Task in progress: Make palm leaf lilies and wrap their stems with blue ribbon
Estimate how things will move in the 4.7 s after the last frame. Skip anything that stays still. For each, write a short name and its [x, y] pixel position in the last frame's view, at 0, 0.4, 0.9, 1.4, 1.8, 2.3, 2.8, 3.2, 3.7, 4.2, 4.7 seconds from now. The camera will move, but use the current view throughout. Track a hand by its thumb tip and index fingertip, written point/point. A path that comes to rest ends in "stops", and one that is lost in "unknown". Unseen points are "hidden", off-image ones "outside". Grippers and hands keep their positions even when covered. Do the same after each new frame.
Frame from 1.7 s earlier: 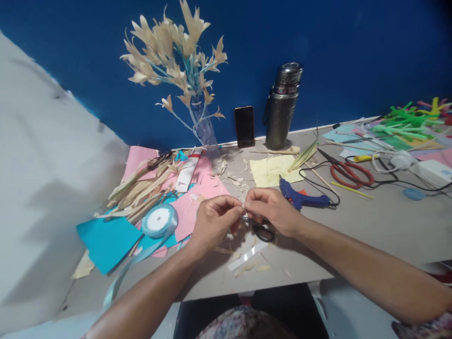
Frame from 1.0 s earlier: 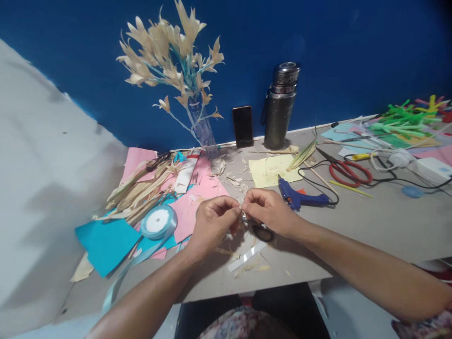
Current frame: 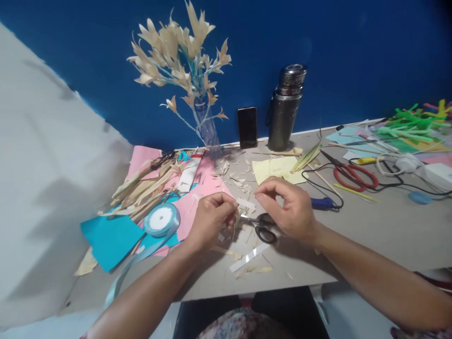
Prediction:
short white tape strip: [246, 203] [247, 207] [246, 210] [247, 211] [248, 213] [248, 211] [247, 213] [247, 213] [248, 209] [245, 219] [243, 223]
left hand: [239, 204]/[236, 209] [243, 209]/[242, 213] [242, 213]/[243, 219] [242, 215]/[243, 218] [242, 219]/[242, 224] [246, 217]/[245, 221] [241, 217]/[242, 222] [243, 217]/[243, 218] [251, 212]/[247, 211] [253, 214]/[246, 216] [251, 219]/[245, 220]
right hand: [257, 195]/[257, 201] [250, 207]/[247, 212] [250, 210]/[249, 216] [251, 210]/[250, 218] [251, 214]/[254, 223] [253, 210]/[253, 219] [251, 213]/[252, 220] [251, 210]/[251, 220] [253, 208]/[252, 217] [247, 209]/[251, 220] [249, 215]/[249, 222]

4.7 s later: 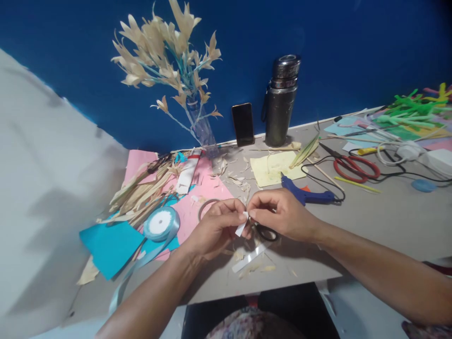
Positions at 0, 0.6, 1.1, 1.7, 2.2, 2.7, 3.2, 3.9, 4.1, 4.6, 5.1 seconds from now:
short white tape strip: [242, 224] [244, 228] [247, 214] stops
left hand: [250, 219]/[244, 221] [253, 221]/[247, 224] [251, 215]/[245, 209] [241, 214]/[247, 218] [242, 213]/[249, 218] [243, 213]/[250, 217] [242, 211]/[247, 220] [242, 213]/[250, 218] [243, 214]/[248, 224] [242, 213]/[249, 215] [241, 216]/[247, 223]

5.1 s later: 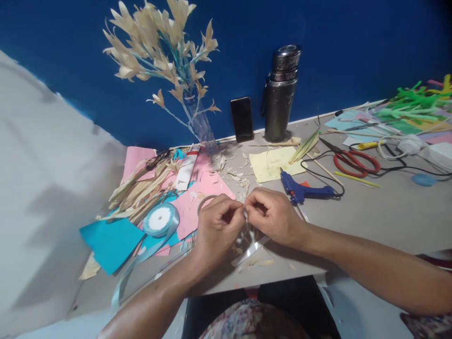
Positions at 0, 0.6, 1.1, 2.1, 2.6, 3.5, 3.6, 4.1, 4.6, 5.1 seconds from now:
short white tape strip: [245, 208] [244, 208] [239, 202] [240, 204] [239, 202] [237, 197] [236, 197] [234, 197] [218, 205] [188, 272]
left hand: [239, 211]/[245, 218] [240, 205]/[244, 213] [234, 197]/[233, 206] [231, 202]/[232, 213] [228, 198]/[229, 208] [225, 195]/[225, 205] [224, 195]/[225, 205] [222, 194]/[222, 203] [205, 200]/[205, 214] [182, 229]/[172, 231]
right hand: [250, 209]/[253, 215] [249, 206]/[251, 214] [250, 203]/[250, 210] [241, 205]/[243, 209] [243, 202]/[251, 210] [250, 201]/[258, 203] [251, 201]/[260, 203] [256, 202]/[265, 202] [261, 195]/[272, 195] [257, 201]/[266, 201]

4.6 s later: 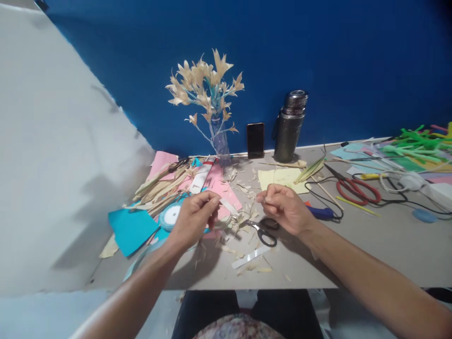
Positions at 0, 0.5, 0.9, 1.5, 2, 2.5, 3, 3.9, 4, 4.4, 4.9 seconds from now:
short white tape strip: [229, 206] [198, 257] stops
small palm leaf lily: [235, 224] [235, 224] [235, 224] [221, 233] [232, 223] [244, 211] [244, 202] [237, 195] [238, 196] [242, 201] [243, 201]
left hand: [220, 200]/[218, 211] [198, 220]/[190, 221] [202, 222]/[207, 220] [219, 236]/[219, 240] [230, 215]/[226, 216] [240, 205]/[240, 205] [255, 211]/[253, 207] [244, 206]/[239, 206] [245, 205]/[245, 202] [250, 211]/[247, 213] [249, 211]/[245, 210]
right hand: [265, 202]/[274, 205] [261, 207]/[269, 209] [258, 211]/[266, 213] [254, 220]/[263, 221] [256, 232]/[264, 233] [254, 228]/[259, 228] [253, 218]/[259, 219] [255, 201]/[259, 206] [255, 203]/[258, 206] [253, 207]/[258, 211] [253, 208]/[257, 213]

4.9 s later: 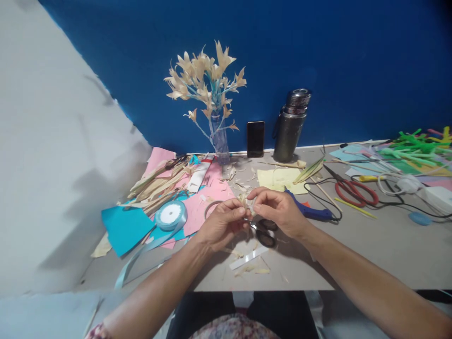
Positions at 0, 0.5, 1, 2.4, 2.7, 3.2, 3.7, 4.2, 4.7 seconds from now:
small palm leaf lily: [245, 202] [246, 203] [246, 204] [247, 199] [247, 200] [251, 198] [251, 200] [242, 196] [218, 185]
left hand: [250, 211]/[245, 210] [250, 209]/[241, 212] [250, 206]/[243, 211] [251, 205]/[248, 211] [247, 203]/[245, 211] [246, 206]/[249, 211] [251, 204]/[247, 207] [241, 204]/[244, 209] [225, 189]/[221, 198]
right hand: [254, 208]/[257, 213] [249, 209]/[251, 212] [248, 209]/[253, 213] [247, 204]/[251, 212] [250, 207]/[248, 212] [249, 205]/[252, 212] [253, 204]/[253, 212] [247, 214]/[235, 207] [245, 215]/[244, 222]

